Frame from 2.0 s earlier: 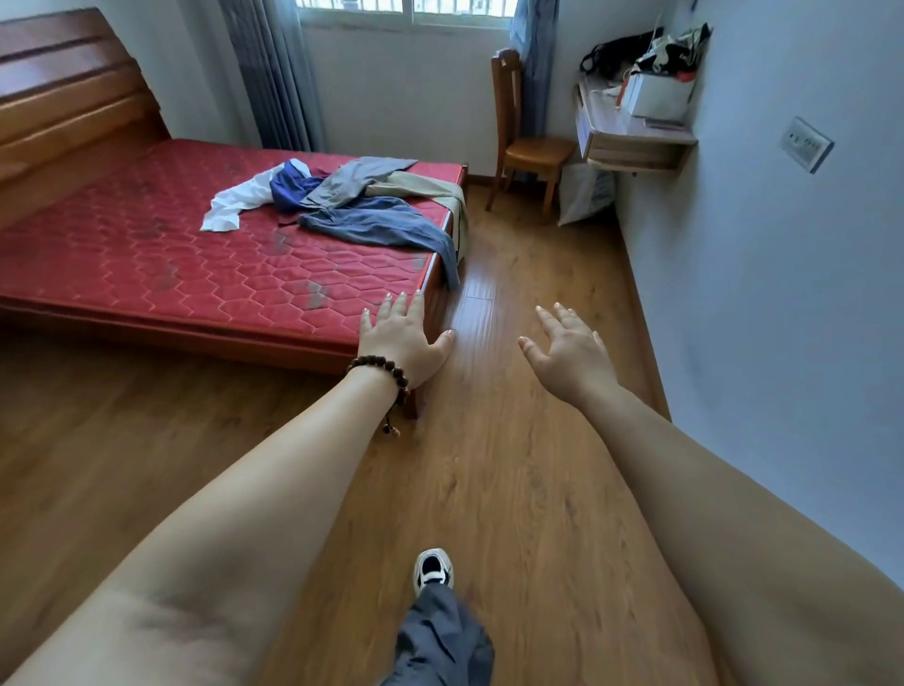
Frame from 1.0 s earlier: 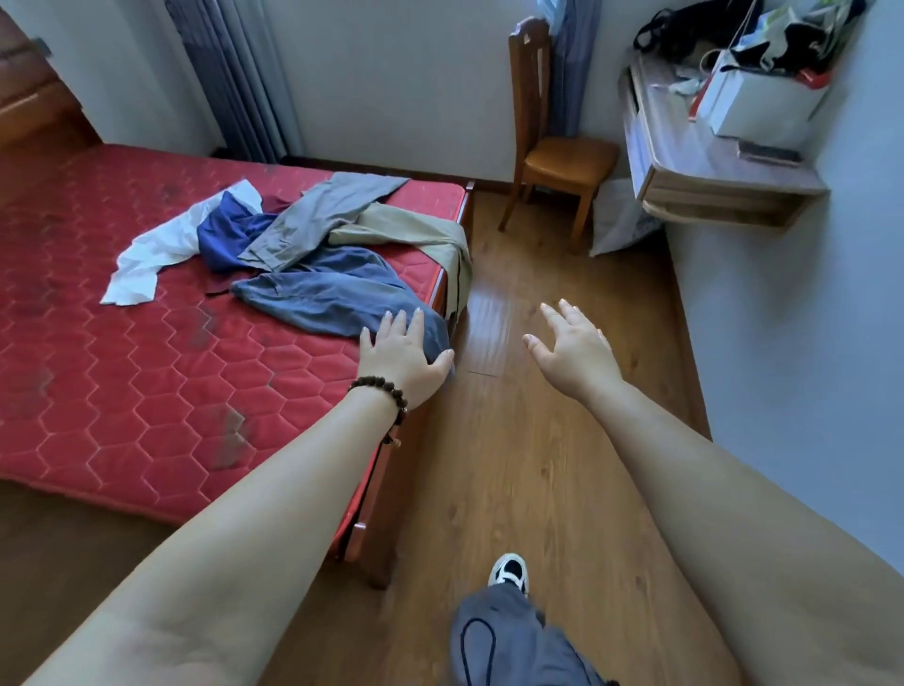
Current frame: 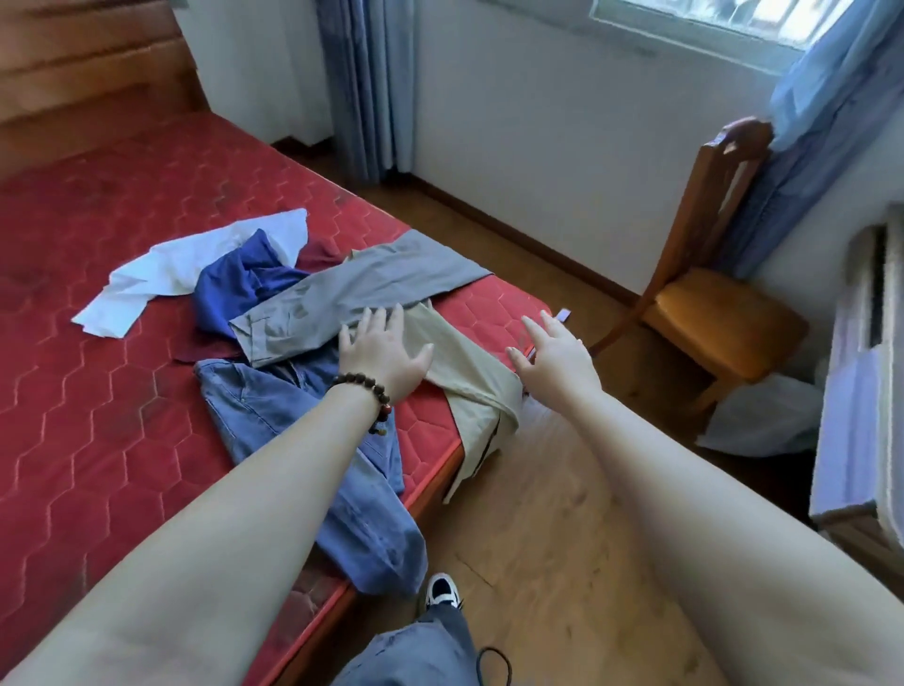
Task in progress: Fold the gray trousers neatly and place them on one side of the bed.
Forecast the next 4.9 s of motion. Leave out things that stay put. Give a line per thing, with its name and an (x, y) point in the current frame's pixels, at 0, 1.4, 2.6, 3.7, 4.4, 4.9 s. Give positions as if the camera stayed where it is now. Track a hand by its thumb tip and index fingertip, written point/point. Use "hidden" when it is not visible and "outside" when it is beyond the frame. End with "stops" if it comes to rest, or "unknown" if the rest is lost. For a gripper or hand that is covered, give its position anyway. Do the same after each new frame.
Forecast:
gray trousers: (353, 290) (353, 290) (361, 298) outside (402, 32) (415, 35)
left hand: (427, 342)/(393, 302) (379, 258)/(338, 259) (306, 324)/(271, 335) outside outside (309, 39)/(312, 35)
right hand: (510, 344)/(527, 314) (411, 230)/(398, 218) (318, 304)/(313, 284) outside outside outside

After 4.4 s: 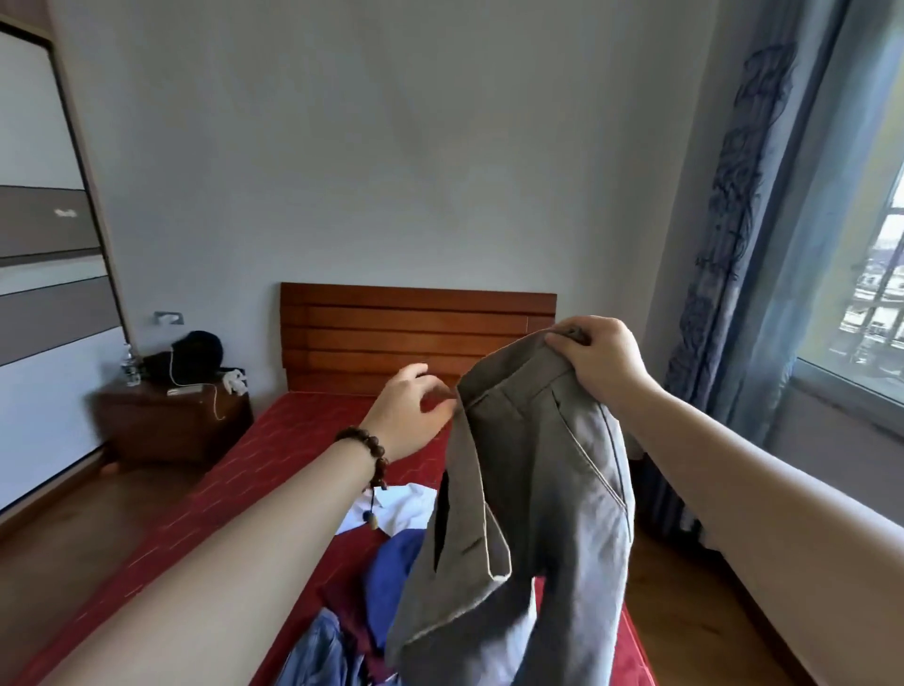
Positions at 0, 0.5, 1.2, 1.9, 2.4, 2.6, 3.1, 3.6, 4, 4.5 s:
gray trousers: (530, 516) (564, 517) (588, 516) (581, 440) (589, 468) (571, 460) (536, 508) (426, 527) (42, 675) outside
left hand: (446, 403)/(449, 396) (448, 472)/(463, 466) (444, 348)/(442, 344) (484, 253)/(474, 282) (579, 292)/(560, 279) (557, 261)/(542, 247) (480, 315)/(479, 307) (305, 321)/(304, 315) outside outside
right hand: (548, 335)/(546, 335) (607, 311)/(603, 310) (741, 332)/(737, 328) (706, 251)/(699, 273) (610, 233)/(594, 259) (680, 284)/(725, 256) (589, 457)/(572, 424) (503, 487)/(506, 483) (202, 608)/(214, 589) outside

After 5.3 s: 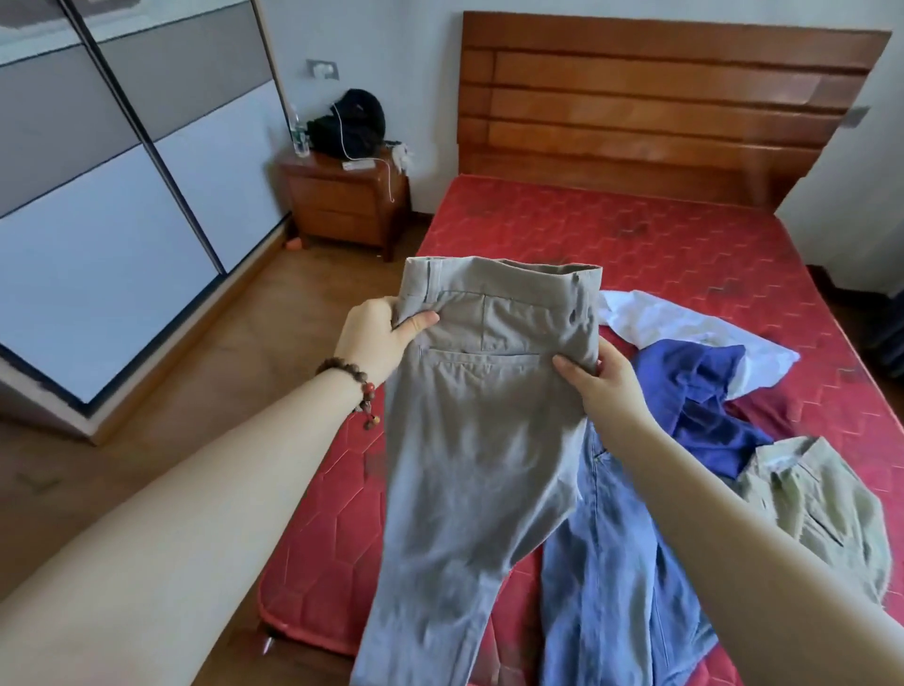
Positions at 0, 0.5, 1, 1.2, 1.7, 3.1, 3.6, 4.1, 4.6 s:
gray trousers: (473, 481) (480, 449) (487, 485) stops
left hand: (434, 310)/(419, 325) (438, 296)/(425, 306) (450, 388)/(437, 381) (455, 386)/(443, 395) (462, 356)/(446, 363) (419, 530)/(418, 503) (453, 505)/(457, 484) (469, 443)/(470, 418) (470, 446)/(471, 417)
right hand: (554, 358)/(556, 344) (524, 327)/(529, 339) (512, 406)/(532, 399) (511, 400)/(531, 397) (518, 370)/(534, 377) (474, 550)/(488, 528) (461, 503)/(467, 485) (500, 424)/(505, 405) (472, 356)/(478, 342)

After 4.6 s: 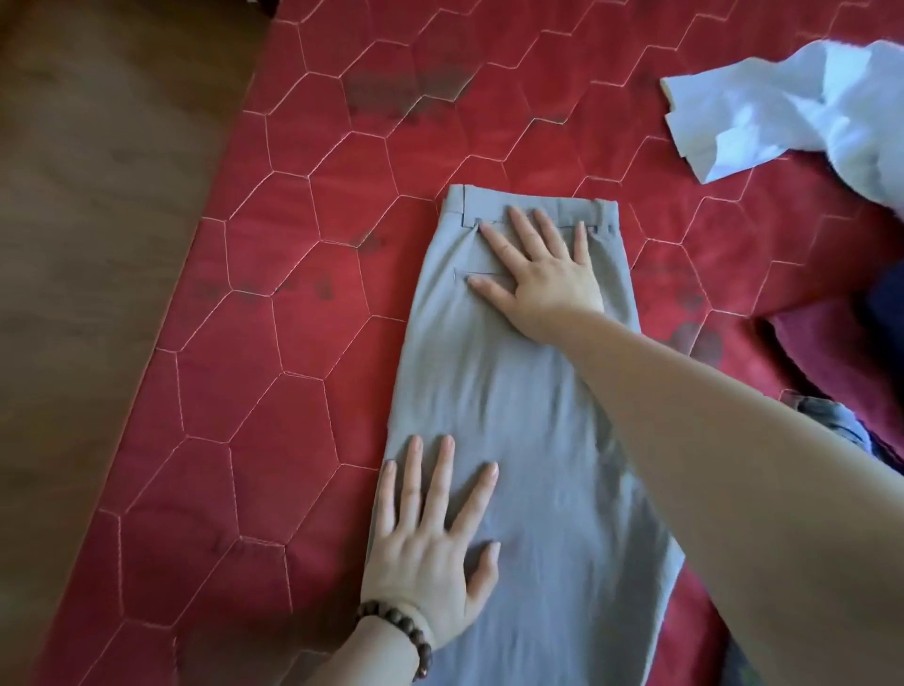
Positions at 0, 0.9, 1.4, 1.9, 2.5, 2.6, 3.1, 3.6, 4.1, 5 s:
gray trousers: (530, 488) (530, 488) (530, 488) (530, 488) (530, 488) (530, 488) (501, 511) (507, 538) (497, 575) (511, 593)
left hand: (487, 548)/(484, 461) (488, 540)/(484, 462) outside outside outside outside outside outside outside outside
right hand: (474, 275)/(486, 225) (538, 518)/(544, 461) outside outside outside outside outside outside outside outside

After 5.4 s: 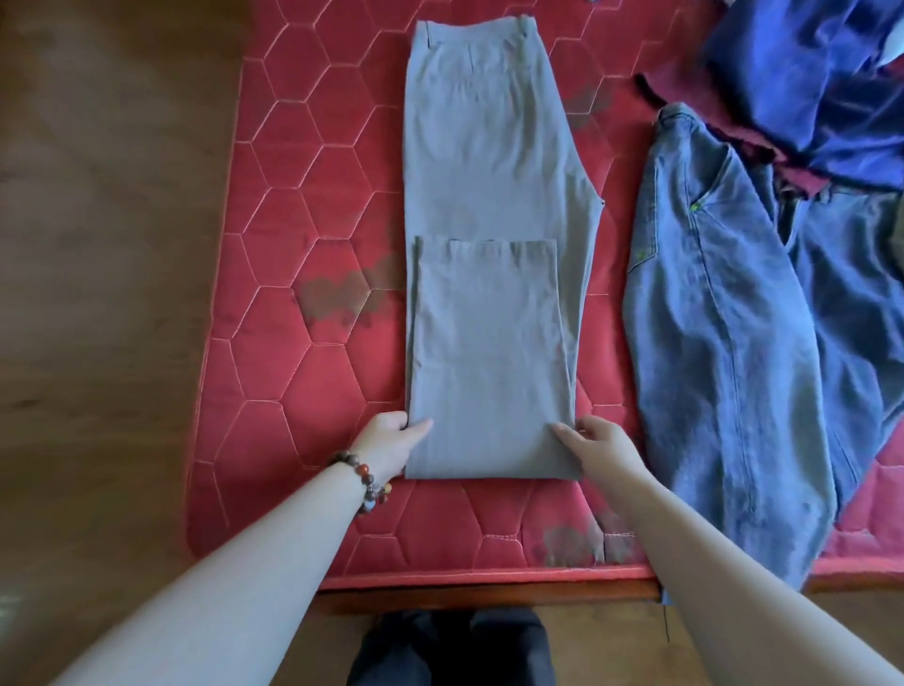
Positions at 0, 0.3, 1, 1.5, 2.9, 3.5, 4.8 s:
gray trousers: (494, 262) (496, 315) (494, 313) (489, 312) (495, 253) stops
left hand: (437, 421)/(421, 440) (432, 508)/(414, 531) (428, 262)/(434, 248) (421, 213)/(417, 216) (415, 110)/(404, 100) (479, 160)/(460, 121) (480, 403)/(473, 353)
right hand: (551, 419)/(564, 441) (548, 519)/(559, 533) (564, 252)/(564, 253) (544, 239)/(546, 246) (533, 110)/(541, 118) (487, 113)/(493, 90) (494, 399)/(492, 358)

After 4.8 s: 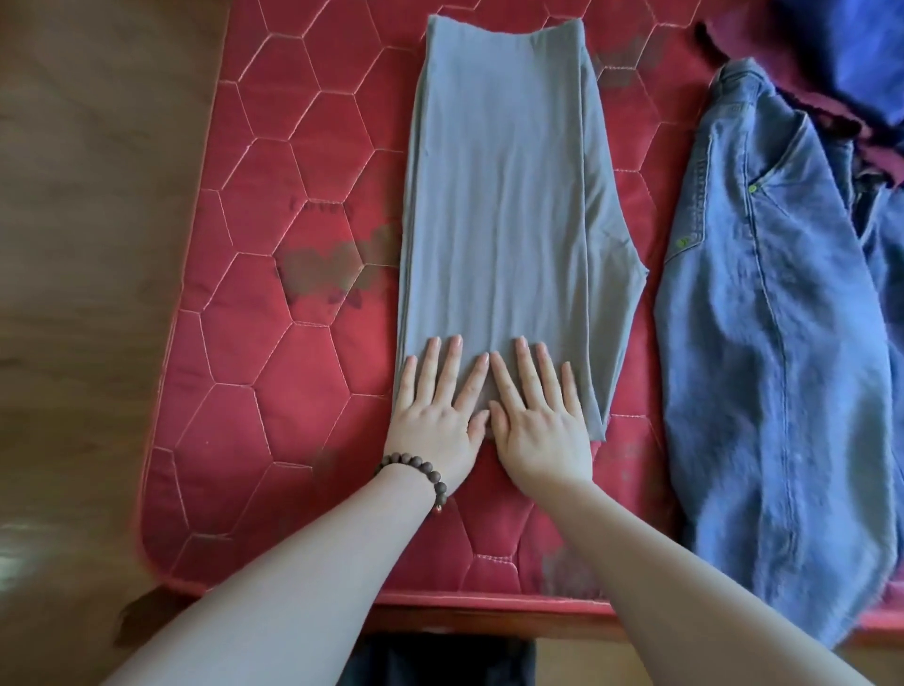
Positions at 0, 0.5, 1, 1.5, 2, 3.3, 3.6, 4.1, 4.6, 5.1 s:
gray trousers: (508, 233) (508, 233) (510, 240) (510, 243) (508, 256) (515, 265) stops
left hand: (480, 407)/(476, 350) (411, 419)/(411, 384) (404, 413)/(392, 394) (401, 417)/(400, 423) (408, 422)/(405, 439) (502, 333)/(495, 284) (509, 257)/(494, 203) (502, 191)/(483, 133) (500, 195)/(474, 157) (501, 196)/(480, 140)
right hand: (497, 404)/(498, 356) (563, 407)/(591, 363) (581, 409)/(595, 428) (586, 416)/(600, 437) (582, 423)/(610, 450) (512, 333)/(515, 288) (540, 260)/(561, 216) (497, 153)/(490, 113) (422, 107)/(400, 102) (494, 120)/(487, 86)

